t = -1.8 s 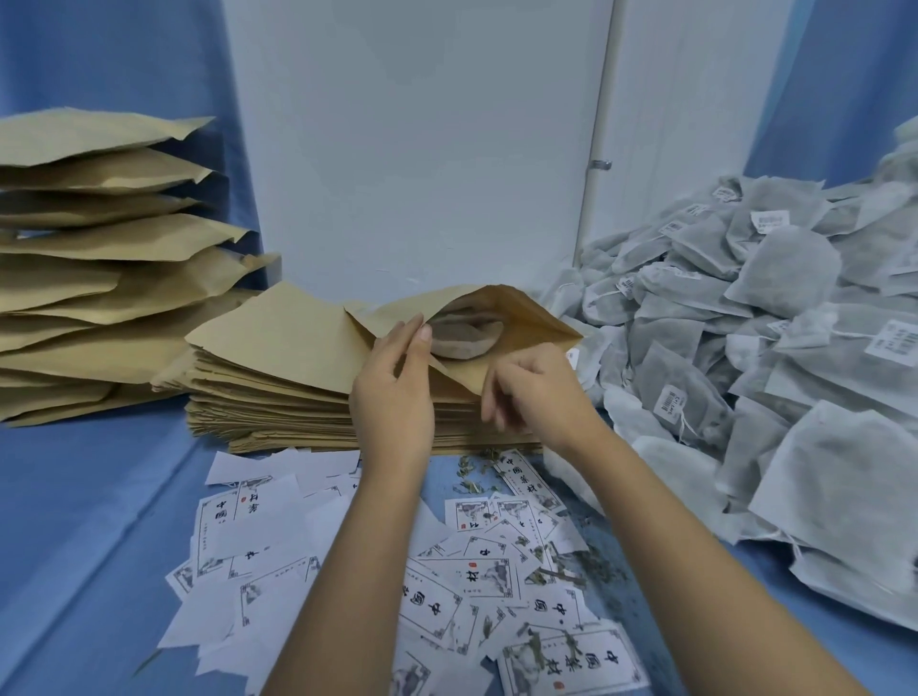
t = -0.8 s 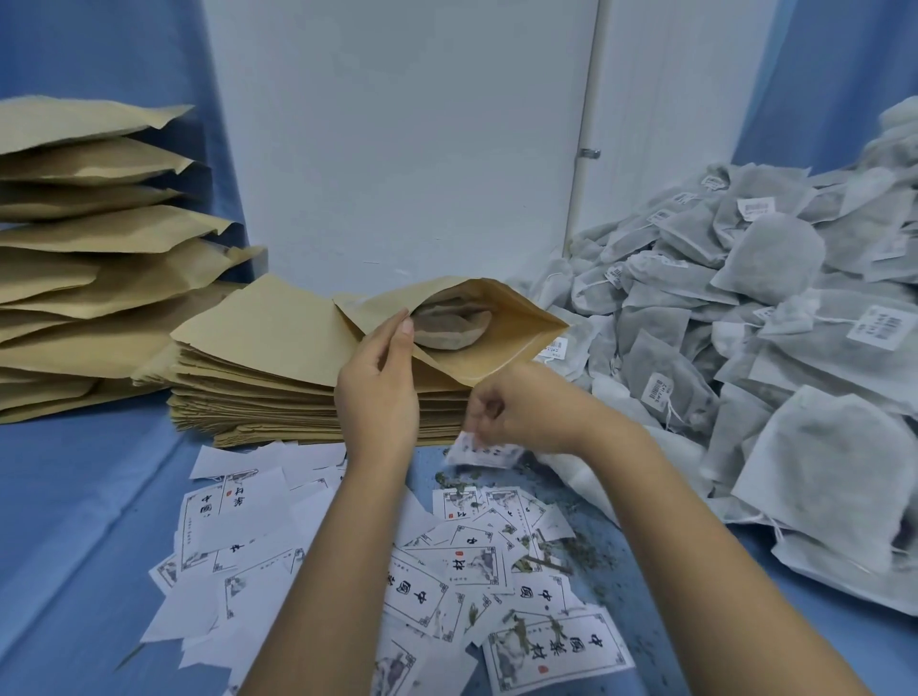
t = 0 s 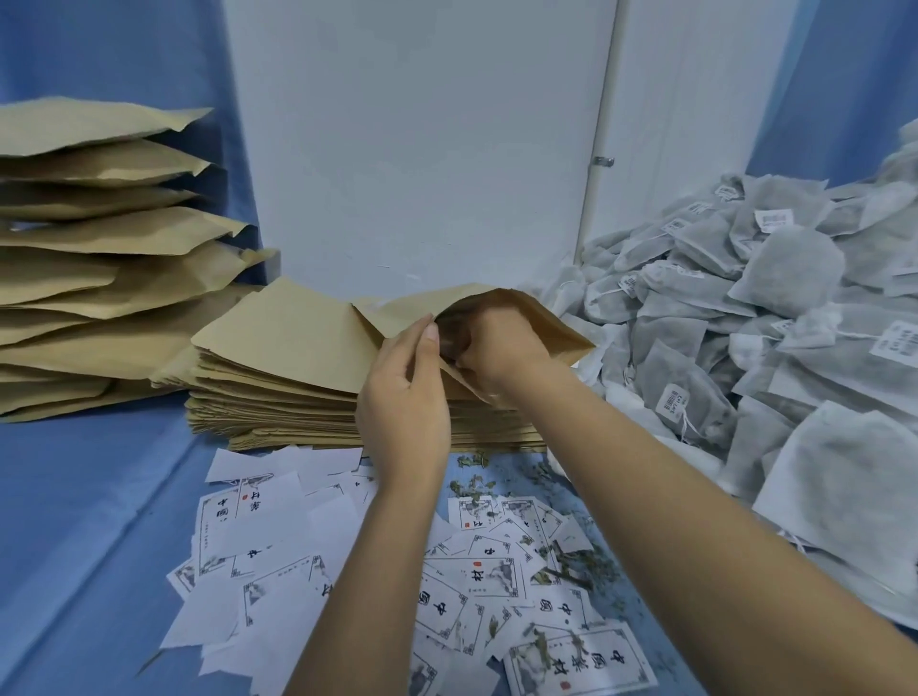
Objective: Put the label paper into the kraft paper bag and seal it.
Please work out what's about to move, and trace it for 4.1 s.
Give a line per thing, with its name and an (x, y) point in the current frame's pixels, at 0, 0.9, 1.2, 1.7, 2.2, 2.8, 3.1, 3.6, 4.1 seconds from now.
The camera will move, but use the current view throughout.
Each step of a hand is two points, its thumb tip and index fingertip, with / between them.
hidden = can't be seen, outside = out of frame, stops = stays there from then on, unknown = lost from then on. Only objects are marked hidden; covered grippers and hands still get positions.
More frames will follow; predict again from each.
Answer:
kraft paper bag: (456, 316) (464, 334) (471, 333) (473, 335) (465, 338) (451, 338) (441, 341) (428, 340) (406, 336)
left hand: (423, 328)/(434, 311) (440, 364)/(413, 363) (442, 372)/(439, 388) (450, 369)/(445, 387) (432, 370)/(416, 376) (436, 366)/(440, 376) (432, 364)/(434, 376) (433, 368)/(438, 390) (412, 366)/(412, 377)
right hand: (467, 345)/(473, 353) (445, 360)/(445, 391) (447, 371)/(464, 390) (459, 367)/(465, 386) (477, 367)/(484, 382) (459, 370)/(461, 391) (470, 378)/(479, 390) (449, 378)/(455, 395) (461, 378)/(475, 393)

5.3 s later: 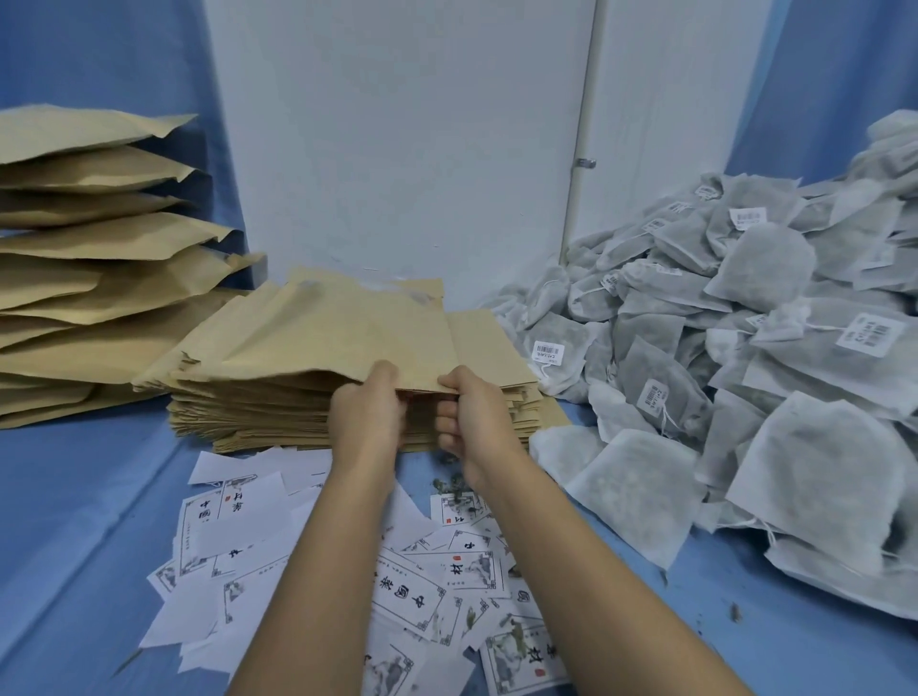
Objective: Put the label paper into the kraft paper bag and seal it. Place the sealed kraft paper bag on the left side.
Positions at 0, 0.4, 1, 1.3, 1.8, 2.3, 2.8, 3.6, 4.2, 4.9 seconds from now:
kraft paper bag: (351, 337) (391, 338) (426, 341) (415, 341) (357, 319) outside outside (1, 96) stops
kraft paper bag: (485, 349) (485, 349) (485, 349) (485, 349) (485, 349) (485, 349) (485, 349) (403, 340) (325, 306) (371, 345)
left hand: (394, 371)/(398, 391) (402, 365)/(400, 382) (333, 369)/(338, 384) (301, 364)/(323, 370) (349, 346)/(319, 303) (48, 106)/(47, 92) outside (350, 386)/(359, 375) (259, 333)/(261, 283) (408, 394)/(413, 370)
right hand: (441, 383)/(447, 388) (456, 367)/(459, 385) (495, 372)/(505, 390) (490, 373)/(497, 392) (414, 359)/(413, 353) (129, 100)/(153, 81) (80, 130)/(76, 130) (374, 382)/(372, 390) (437, 390)/(407, 345) (416, 397)/(410, 375)

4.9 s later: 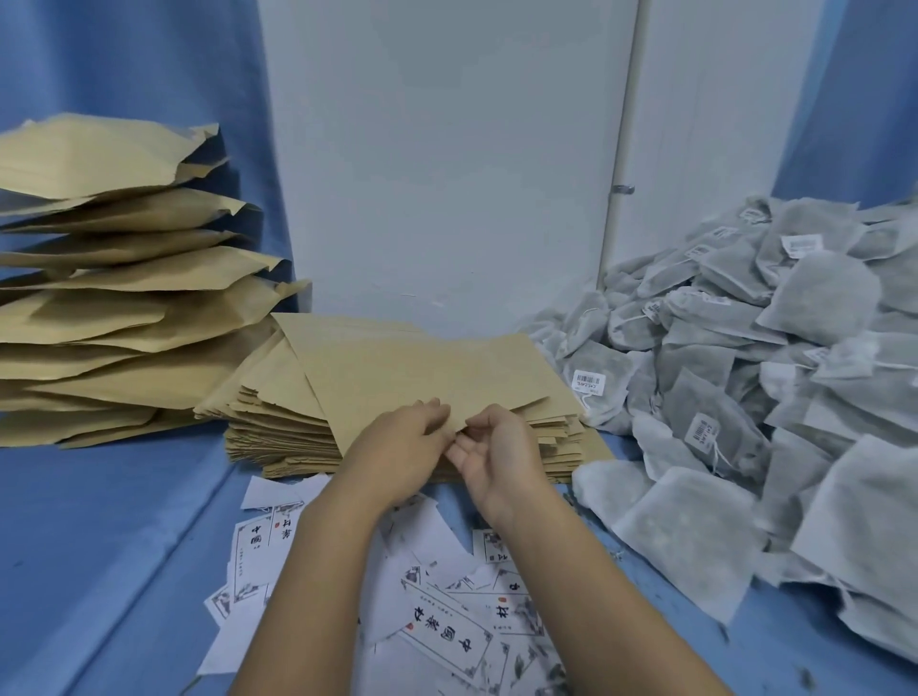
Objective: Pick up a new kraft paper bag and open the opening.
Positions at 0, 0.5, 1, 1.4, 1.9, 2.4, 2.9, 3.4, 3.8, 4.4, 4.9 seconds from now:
kraft paper bag: (416, 377) (426, 376) (437, 378) (437, 380) (437, 378) (447, 380) (460, 289) (448, 355) (444, 373) (452, 358) (460, 356)
left hand: (451, 426)/(455, 401) (441, 421)/(460, 418) (448, 414)/(462, 372) (445, 430)/(455, 341) (452, 427)/(450, 351) (357, 424)/(366, 369) (418, 389)/(437, 372) (411, 426)/(420, 401) (385, 370)/(376, 342) (363, 351)/(365, 327) (371, 349)/(373, 328)
right hand: (459, 429)/(453, 408) (448, 427)/(451, 412) (453, 430)/(471, 418) (459, 434)/(475, 428) (469, 433)/(482, 443) (525, 399)/(518, 382) (486, 406)/(437, 344) (524, 411)/(495, 340) (528, 368)/(536, 338) (587, 400)/(582, 372) (487, 430)/(538, 377)

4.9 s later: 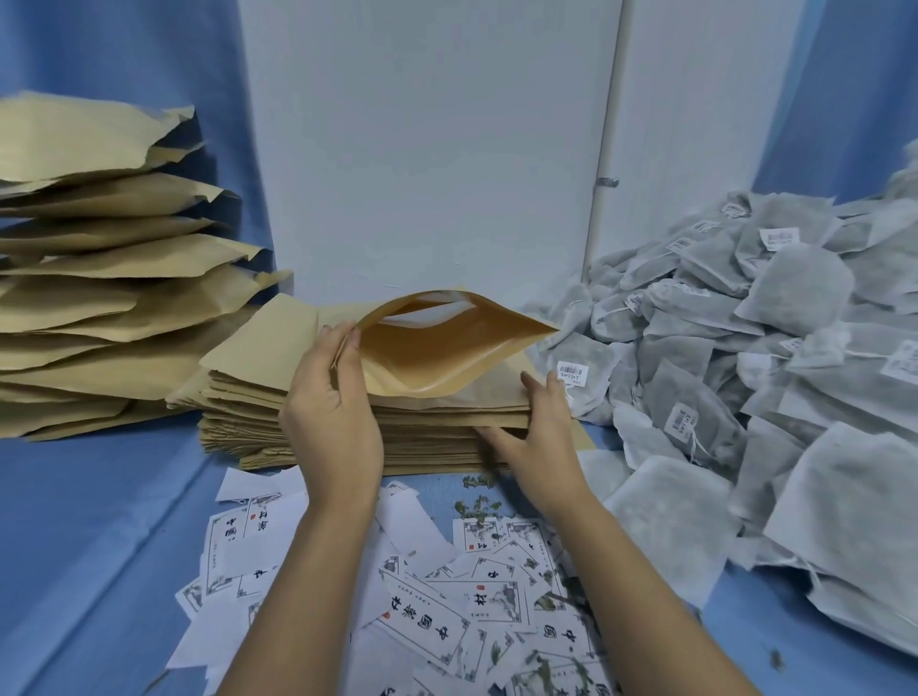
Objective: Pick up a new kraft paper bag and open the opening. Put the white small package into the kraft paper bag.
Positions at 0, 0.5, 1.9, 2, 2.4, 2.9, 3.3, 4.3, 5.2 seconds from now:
kraft paper bag: (438, 342) (458, 347) (492, 349) (492, 350) (489, 352) (436, 351) (425, 348) (467, 344) (506, 351)
pair of white sachets: (605, 471) (605, 471) (598, 474) (596, 475) (604, 495) (637, 430) (574, 359) hidden (525, 353)
pair of white sachets: (671, 522) (671, 522) (671, 522) (671, 522) (671, 522) (671, 522) (671, 522) (671, 522) (669, 553)
left hand: (348, 336)/(351, 315) (371, 343)/(369, 318) (397, 338)/(399, 319) (401, 338)/(399, 319) (392, 338)/(394, 319) (405, 353)/(394, 331) (424, 352)/(418, 326) (457, 347)/(452, 338) (455, 332)/(449, 323)
right hand: (469, 420)/(520, 367) (498, 404)/(540, 373) (583, 439)/(588, 441) (577, 441)/(585, 442) (565, 470)/(599, 476) (565, 398)/(548, 351) (532, 352)/(564, 321) (483, 345)/(495, 384) (636, 469)/(632, 463)

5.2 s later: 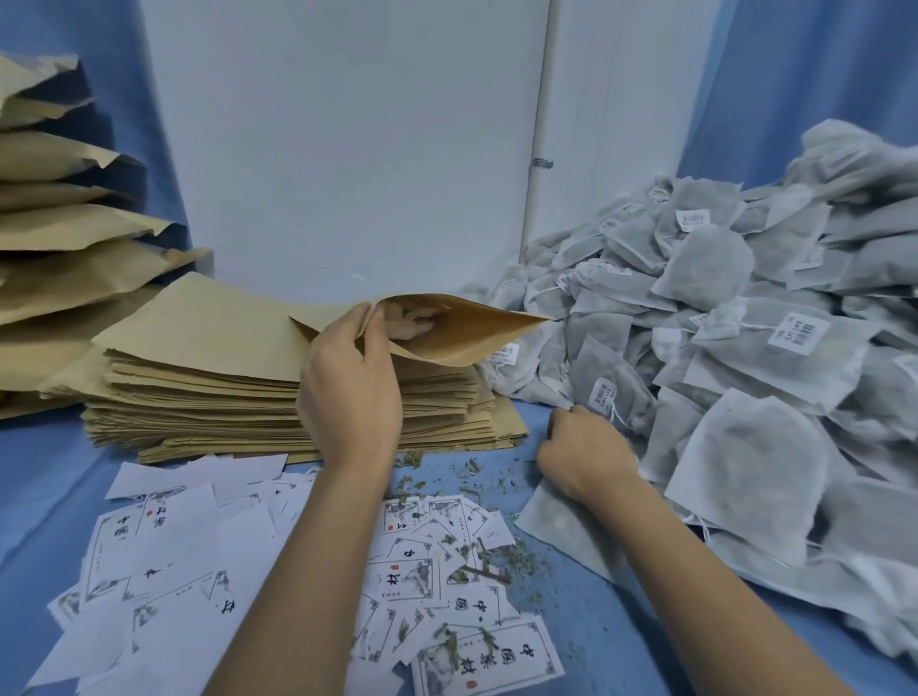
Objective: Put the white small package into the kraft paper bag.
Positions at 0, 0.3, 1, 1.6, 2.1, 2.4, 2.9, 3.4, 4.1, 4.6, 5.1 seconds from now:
kraft paper bag: (423, 327) (423, 324) (426, 313) (414, 313) (402, 260) (381, 266) (340, 301) (359, 302) (379, 316) (410, 322) (416, 314)
pair of white sachets: (409, 321) (404, 318) (406, 309) (392, 306) (371, 266) (346, 271) hidden hidden hidden hidden hidden
pair of white sachets: (577, 519) (553, 468) (524, 338) (500, 338) (499, 299) (423, 354) (407, 334) (422, 313) (408, 309) (397, 306) (408, 298)
left hand: (367, 307)/(365, 299) (359, 301)/(360, 296) (361, 289)/(363, 286) (344, 293)/(353, 285) (302, 251)/(303, 239) (293, 256)/(289, 242) (318, 289)/(312, 277) (352, 280)/(345, 304) (380, 307)/(380, 322) (370, 288)/(371, 288) (359, 286)/(366, 287)
right hand: (558, 442)/(556, 437) (570, 397)/(544, 403) (524, 342)/(525, 348) (499, 333)/(531, 323) (517, 304)/(532, 260) (457, 348)/(417, 328) (445, 333)/(421, 333) (457, 324)/(433, 319) (405, 321)/(403, 356) (491, 321)/(474, 342) (503, 361)/(503, 347)

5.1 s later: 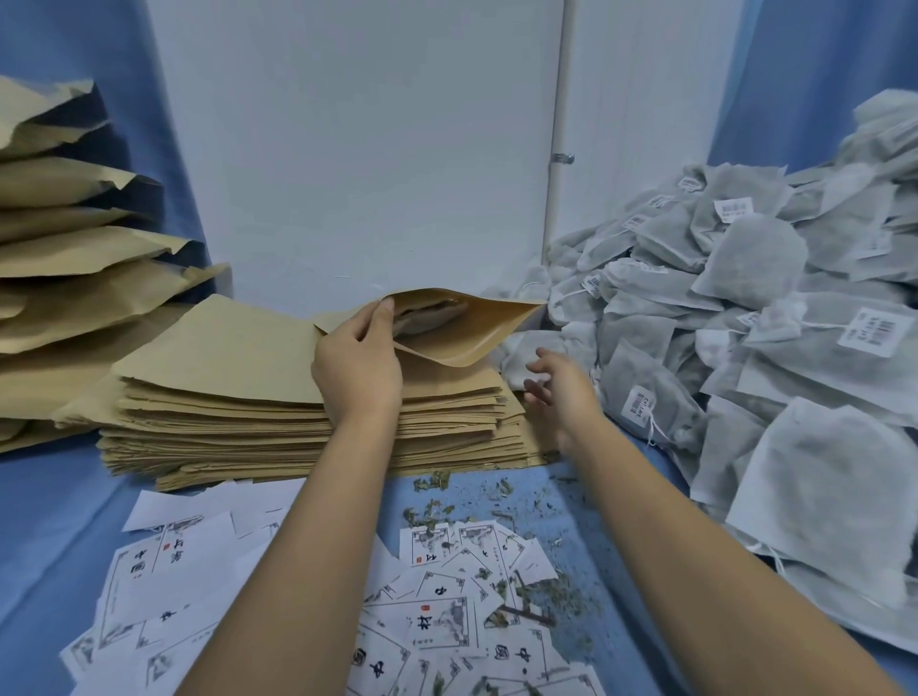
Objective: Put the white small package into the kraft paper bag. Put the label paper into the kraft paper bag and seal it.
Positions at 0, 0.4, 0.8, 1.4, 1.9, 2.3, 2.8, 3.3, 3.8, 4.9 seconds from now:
kraft paper bag: (438, 324) (438, 328) (439, 327) (426, 323) (405, 326) (404, 329) (408, 332) (412, 358) (405, 363) (387, 343)
white sachet: (542, 359) (544, 374) (555, 371) (439, 362) hidden hidden hidden (334, 368) (327, 380) hidden
white label paper: hidden hidden hidden hidden hidden (375, 564) (375, 564) (375, 564) (343, 533) (389, 364)
left hand: (377, 298)/(384, 299) (381, 303)/(390, 304) (384, 300)/(395, 303) (427, 315)/(429, 346) (403, 317)/(413, 329) (383, 323)/(390, 324) (378, 329)/(378, 325) (334, 360)/(330, 345) (318, 361)/(322, 350) (341, 361)/(347, 353)
right hand: (532, 370)/(531, 355) (565, 368)/(547, 364) (591, 373)/(563, 351) (465, 344)/(452, 343) (444, 330)/(444, 359) (438, 337)/(444, 370) (414, 341)/(409, 372) (360, 503)/(341, 496) (369, 543)/(323, 483) (415, 357)/(408, 363)

